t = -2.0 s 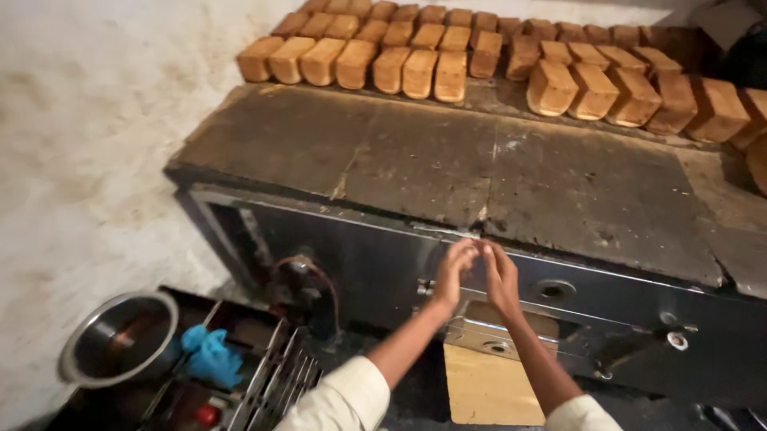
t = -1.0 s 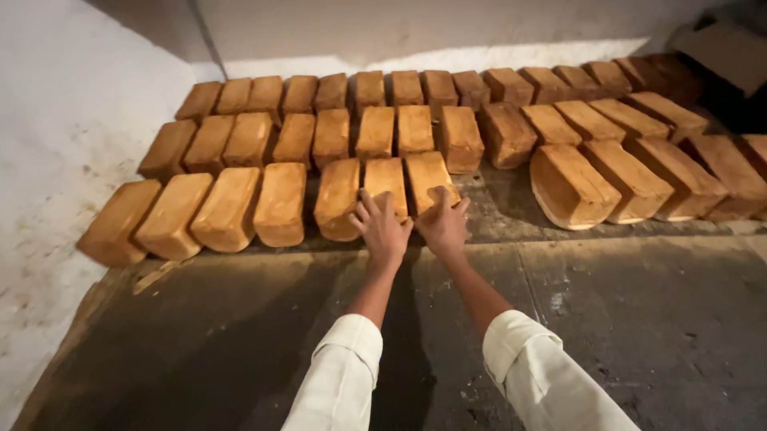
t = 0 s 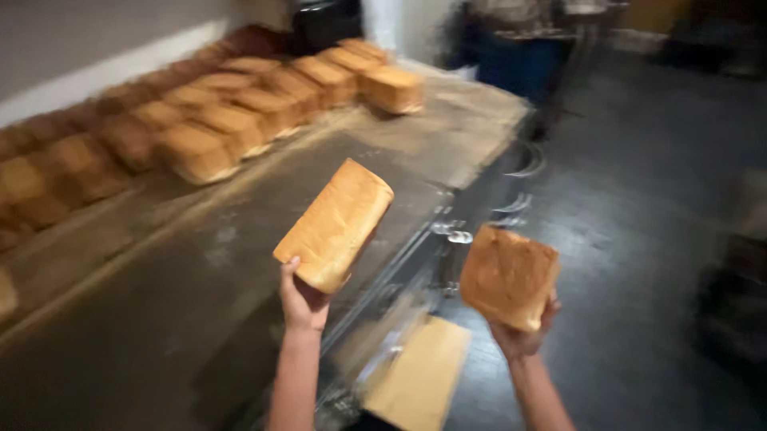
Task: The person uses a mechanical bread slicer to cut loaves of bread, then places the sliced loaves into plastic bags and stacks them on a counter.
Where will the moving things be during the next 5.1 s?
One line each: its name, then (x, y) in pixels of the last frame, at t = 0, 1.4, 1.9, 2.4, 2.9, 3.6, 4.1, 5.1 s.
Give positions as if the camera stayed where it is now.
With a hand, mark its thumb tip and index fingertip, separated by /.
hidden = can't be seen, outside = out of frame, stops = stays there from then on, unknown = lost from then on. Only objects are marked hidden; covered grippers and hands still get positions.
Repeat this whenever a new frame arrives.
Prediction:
golden bread loaf: (334, 225) outside outside outside outside outside outside outside
golden bread loaf: (509, 278) outside outside outside outside outside outside outside
left hand: (294, 261)/(303, 244) outside outside outside outside outside outside outside
right hand: (554, 299)/(524, 264) outside outside outside outside outside outside outside

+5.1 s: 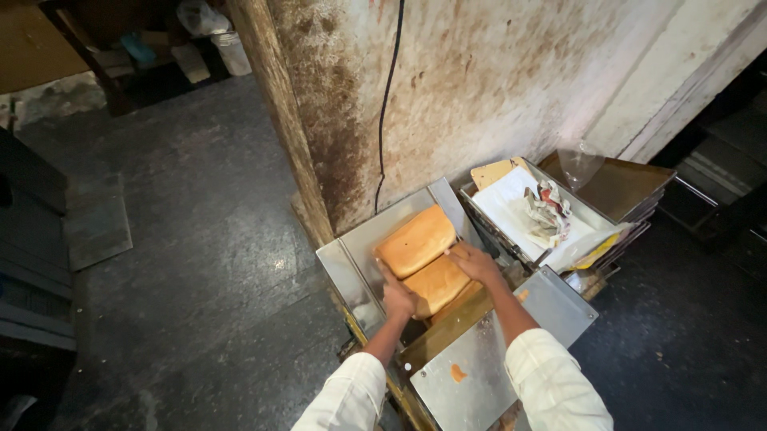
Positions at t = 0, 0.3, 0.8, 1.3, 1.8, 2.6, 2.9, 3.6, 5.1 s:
golden bread loaf: (436, 285) (436, 286) (440, 291) (447, 318) stops
golden bread loaf: (416, 241) (415, 243) (432, 277) stops
left hand: (413, 293)/(375, 260) (407, 297)/(373, 251) (425, 323)/(400, 284) outside outside unknown
right hand: (446, 252)/(460, 243) (448, 262)/(462, 249) (458, 287)/(460, 256) (449, 296)/(446, 270) outside unknown

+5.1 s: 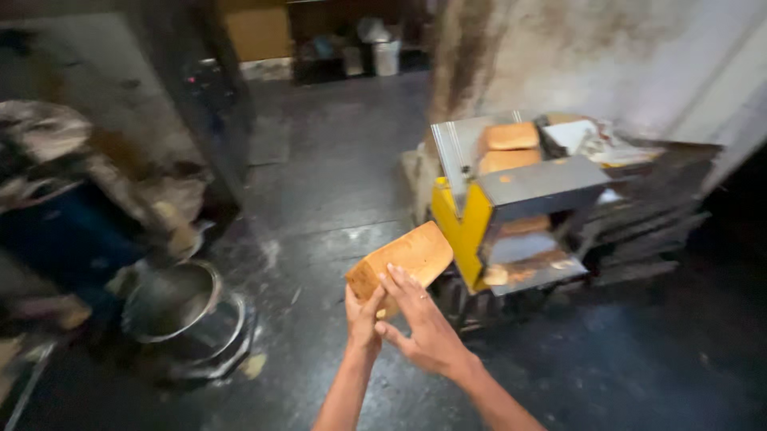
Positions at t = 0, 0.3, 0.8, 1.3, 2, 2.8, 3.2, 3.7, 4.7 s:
golden bread loaf: (511, 136) (511, 136) (511, 136) (511, 136) (499, 151) (477, 169) stops
golden bread loaf: (400, 267) (471, 186) (514, 117) (504, 112) (488, 127) (474, 127) (476, 131) (479, 132) (483, 139)
left hand: (384, 286)/(365, 270) (452, 190)/(440, 182) (494, 113)/(485, 110) (482, 111)/(476, 106) (483, 135)/(469, 129) (496, 145)/(484, 140) (530, 243)/(525, 244) (551, 346)/(549, 348) (531, 254)/(504, 249)
right hand: (377, 330)/(384, 274) (500, 216)/(511, 192) (536, 118)/(546, 110) (525, 111)/(533, 101) (516, 124)/(514, 124) (498, 136)/(494, 106) (499, 142)/(491, 110) (508, 144)/(495, 110) (544, 141)/(542, 133)

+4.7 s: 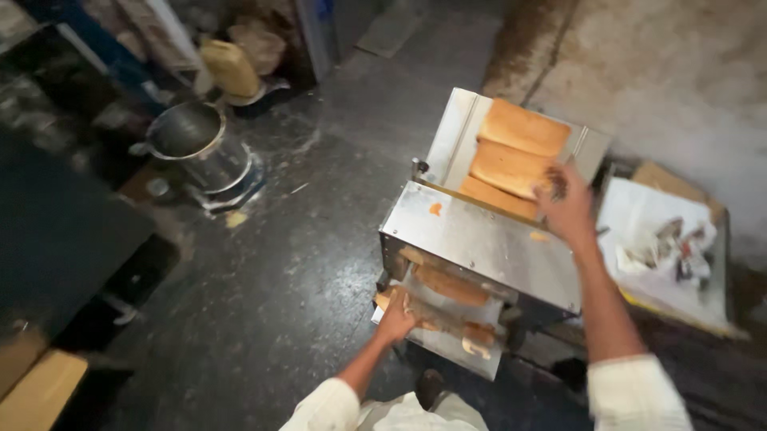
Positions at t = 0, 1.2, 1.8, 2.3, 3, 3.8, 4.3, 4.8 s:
golden bread loaf: (451, 285) (448, 305) (447, 303) (445, 304) (442, 306) (462, 356) (513, 241) (514, 243)
left hand: (425, 314)/(410, 286) (448, 302)/(432, 280) (449, 305)/(428, 269) (445, 316)/(417, 272) (441, 321)/(417, 279) (437, 392)/(447, 336) (533, 286)/(542, 222) (543, 286)/(535, 193)
right hand: (537, 193)/(550, 179) (452, 306)/(481, 301) (453, 304)/(485, 301) (451, 309)/(491, 302) (448, 313)/(476, 307) (493, 370)/(483, 353) (537, 272)/(524, 266) (557, 222)/(549, 221)

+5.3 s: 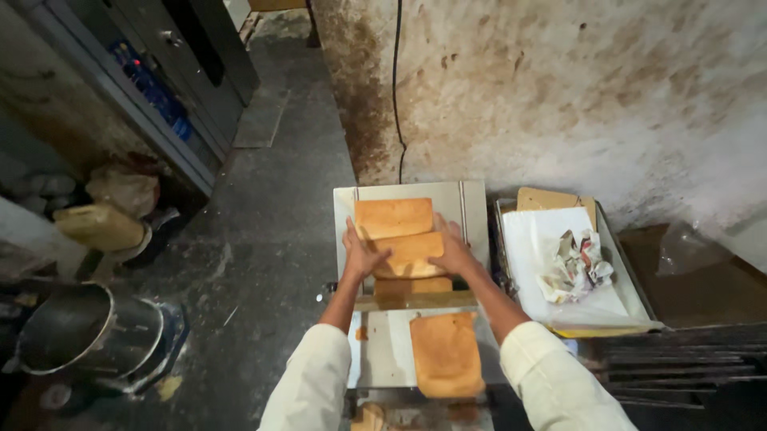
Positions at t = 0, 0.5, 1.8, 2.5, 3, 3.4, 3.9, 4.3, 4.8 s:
clear plastic bag: hidden hidden (588, 314) (587, 311) (585, 308) (611, 310) outside outside outside
left hand: (391, 250)/(344, 218) (401, 275)/(377, 222) (636, 408)/(639, 380) (579, 359)/(582, 331) (573, 354)/(587, 321) (569, 350)/(573, 326) (659, 409)/(631, 366) outside outside
right hand: (430, 255)/(444, 210) (435, 268)/(441, 213) (605, 318)/(611, 310) (604, 317)/(591, 310) (602, 315)/(600, 310) (637, 305)/(642, 305) outside (726, 392)/(743, 351) outside

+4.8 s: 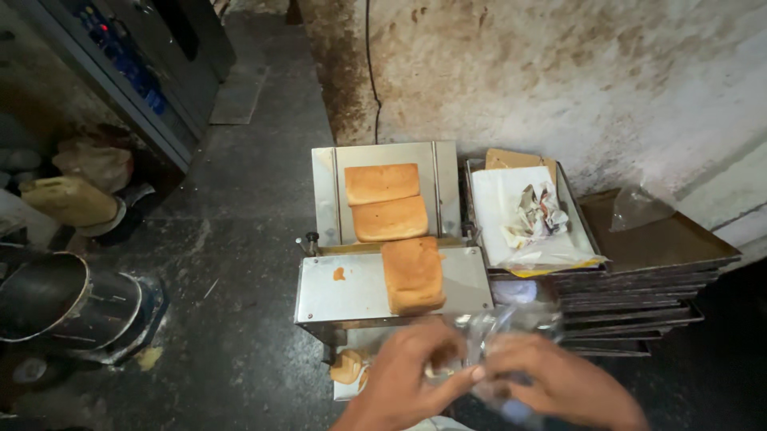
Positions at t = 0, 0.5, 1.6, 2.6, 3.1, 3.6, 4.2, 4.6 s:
golden bread loaf: (412, 275) (412, 275) (412, 275) (412, 275) (407, 266) (404, 252) (454, 269) (615, 386)
clear plastic bag: (503, 347) (444, 363) (422, 298) (426, 270) (411, 264) (406, 254) (457, 267) (595, 374)
left hand: (475, 373)/(455, 359) (387, 314)/(376, 325) (383, 243)/(384, 256) (376, 279)/(382, 296) (372, 272)/(370, 273) (382, 254)/(376, 252) (421, 248)/(427, 242) (490, 360)/(558, 346)
right hand: (489, 394)/(479, 370) (514, 324)/(509, 340) (446, 246)/(450, 251) (448, 278)/(438, 281) (438, 287)/(439, 285) (434, 298)/(439, 295) (474, 259)/(455, 260) (593, 369)/(577, 331)

